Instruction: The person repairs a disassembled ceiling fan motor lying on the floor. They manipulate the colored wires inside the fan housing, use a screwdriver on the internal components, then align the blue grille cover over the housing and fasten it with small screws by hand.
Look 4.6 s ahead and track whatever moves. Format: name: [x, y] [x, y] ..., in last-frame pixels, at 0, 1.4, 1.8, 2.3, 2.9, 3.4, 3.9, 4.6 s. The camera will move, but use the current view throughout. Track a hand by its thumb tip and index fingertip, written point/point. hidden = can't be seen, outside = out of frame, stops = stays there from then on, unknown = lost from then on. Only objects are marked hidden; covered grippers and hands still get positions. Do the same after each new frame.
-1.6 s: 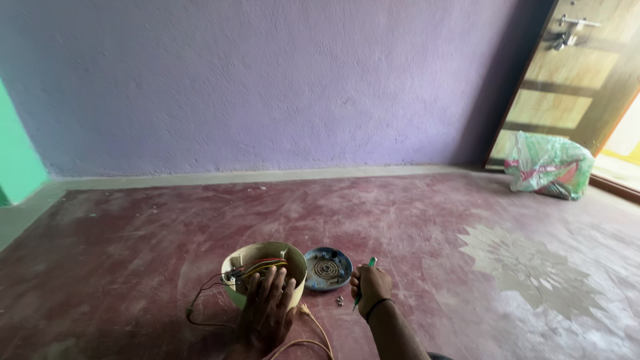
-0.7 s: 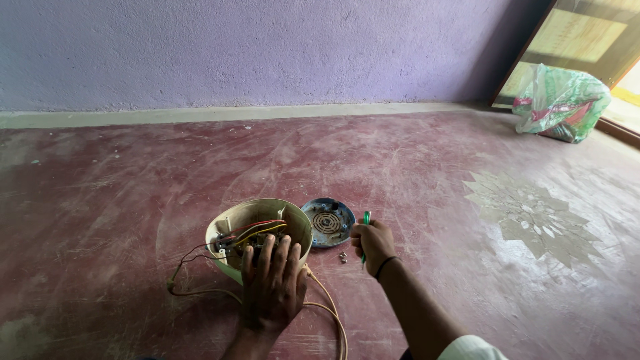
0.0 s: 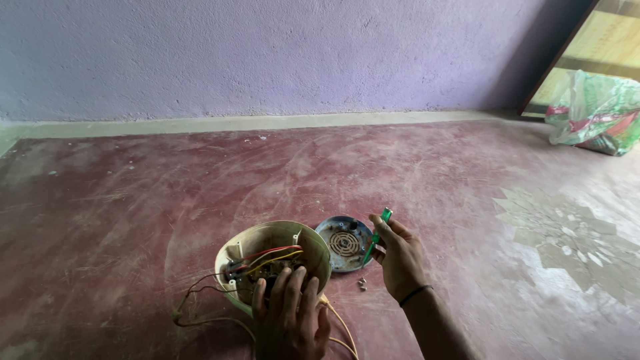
green screwdriver: [377, 234] [321, 249] [320, 248] [320, 248] [317, 251] [316, 251] [324, 250] [317, 259]
left hand: [323, 306]/[313, 276] [240, 258]/[224, 256] [239, 258]/[225, 256] [240, 259]/[226, 256] [239, 257]/[225, 255] [198, 258]/[196, 261] [199, 259]/[201, 262] [258, 314]/[256, 292]
right hand: [379, 220]/[371, 216] [324, 251]/[315, 228] [323, 252]/[316, 227] [322, 253]/[314, 229] [318, 254]/[314, 232] [312, 261]/[312, 251] [313, 255]/[319, 236] [316, 266]/[302, 253]

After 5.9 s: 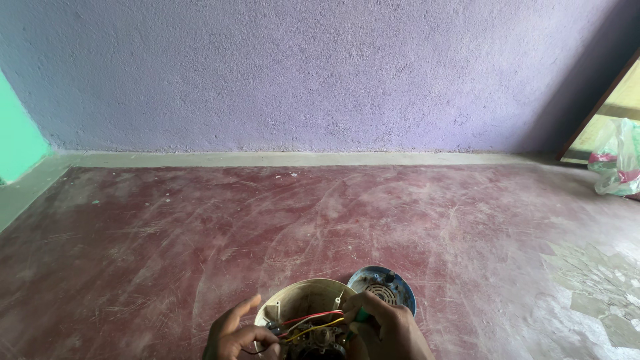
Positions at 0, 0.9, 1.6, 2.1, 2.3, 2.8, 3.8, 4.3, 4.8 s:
green screwdriver: [359, 318] [364, 313] [374, 312] [337, 340] [346, 335] [376, 327] [364, 332] [361, 331] [347, 342]
left hand: [275, 347]/[269, 341] [247, 323]/[254, 319] [282, 323]/[278, 318] [293, 330]/[289, 326] [299, 327]/[293, 324] [308, 342]/[305, 327] [311, 339]/[314, 328] [302, 342]/[306, 327] [306, 340]/[302, 325]
right hand: [354, 328]/[351, 315] [346, 323]/[358, 300] [354, 307]/[352, 285] [325, 341]/[323, 330] [333, 337]/[331, 322] [353, 349]/[331, 318] [334, 349]/[318, 335] [335, 346]/[320, 328] [329, 343]/[318, 328]

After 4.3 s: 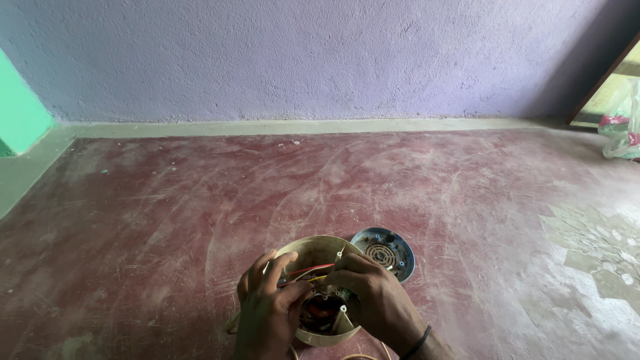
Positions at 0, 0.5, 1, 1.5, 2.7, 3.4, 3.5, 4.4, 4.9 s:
green screwdriver: [362, 283] [348, 293] [349, 290] [359, 284] [353, 292] [374, 279] [389, 268] [368, 267] [370, 260]
left hand: [308, 295]/[310, 282] [311, 292]/[307, 280] [311, 293]/[310, 282] [305, 288]/[303, 276] [317, 293]/[318, 280] [264, 271]/[256, 268] [270, 276]/[261, 270] [294, 299]/[294, 279] [292, 297]/[293, 287]
right hand: [337, 297]/[323, 281] [332, 294]/[322, 281] [334, 290]/[327, 279] [337, 283]/[333, 265] [333, 292]/[327, 278] [351, 274]/[348, 269] [367, 260]/[362, 248] [362, 250]/[358, 261] [366, 268]/[364, 245]

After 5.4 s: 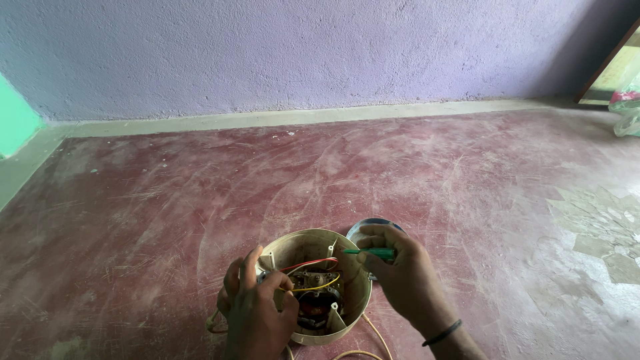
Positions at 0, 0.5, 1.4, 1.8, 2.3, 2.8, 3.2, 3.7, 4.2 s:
green screwdriver: [368, 252] [354, 264] [355, 257] [355, 255] [361, 262] [359, 266] [360, 268] [359, 271] [372, 268]
left hand: [288, 298]/[286, 286] [292, 297]/[292, 272] [285, 301]/[295, 287] [288, 305]/[296, 289] [289, 302]/[295, 264] [291, 302]/[291, 257] [292, 303]/[288, 254] [292, 301]/[289, 254] [295, 300]/[296, 278]
right hand: [358, 257]/[363, 236] [350, 269]/[345, 230] [354, 263]/[346, 225] [353, 261]/[350, 226] [355, 265]/[351, 224] [358, 273]/[345, 227] [361, 273]/[347, 228] [362, 277]/[344, 231] [367, 266]/[360, 220]

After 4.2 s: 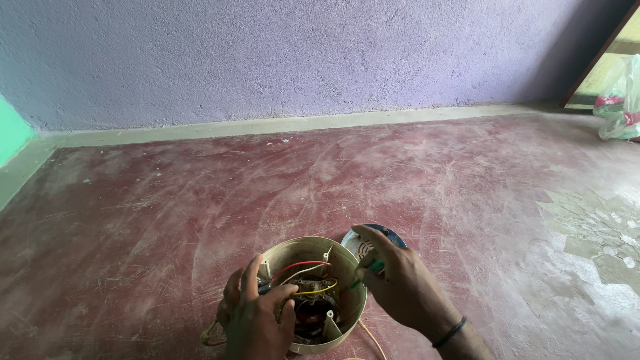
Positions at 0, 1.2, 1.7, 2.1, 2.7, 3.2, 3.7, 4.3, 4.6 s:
green screwdriver: [367, 274] [356, 275] [344, 265] [330, 273] [304, 302] [304, 290] [325, 285] [318, 286] [318, 282]
left hand: [291, 308]/[291, 286] [287, 310]/[284, 286] [275, 305]/[277, 276] [273, 305]/[280, 284] [270, 305]/[267, 260] [275, 308]/[263, 258] [282, 308]/[264, 259] [286, 309]/[265, 259] [289, 309]/[268, 258]
right hand: [362, 272]/[354, 226] [349, 277]/[342, 229] [341, 273]/[338, 237] [323, 280]/[320, 239] [306, 311]/[293, 277] [305, 301]/[298, 270] [322, 291]/[310, 247] [318, 293]/[307, 251] [318, 279]/[320, 237]

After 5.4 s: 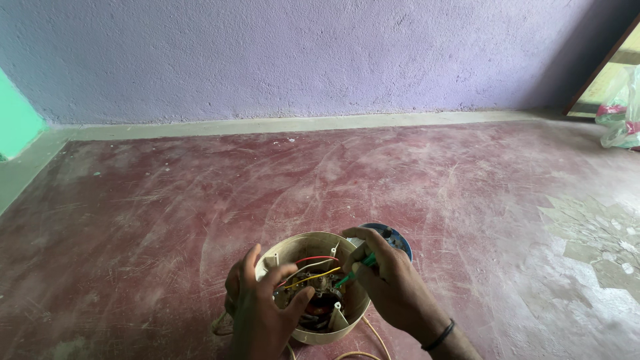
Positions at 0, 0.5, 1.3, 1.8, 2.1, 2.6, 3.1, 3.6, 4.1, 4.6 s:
green screwdriver: [355, 272] [355, 278] [357, 277] [357, 278] [354, 277] [357, 277] [362, 275] [361, 274] [378, 304] [403, 347]
small thin wire scrap: hidden hidden hidden hidden hidden hidden [284, 265] [286, 265] [319, 277] [322, 285]
left hand: [314, 293]/[295, 264] [315, 302]/[307, 292] [298, 293]/[292, 297] [304, 308]/[290, 310] [307, 318]/[293, 318] [310, 296]/[304, 291] [283, 277]/[282, 282] [282, 272]/[283, 267] [316, 285]/[316, 278] [304, 279]/[310, 278]
right hand: [362, 270]/[347, 234] [355, 278]/[339, 240] [361, 273]/[344, 236] [361, 273]/[345, 236] [360, 275]/[342, 237] [357, 274]/[340, 244] [366, 271]/[348, 242] [363, 267]/[348, 239] [332, 293]/[331, 270] [336, 287]/[338, 282]

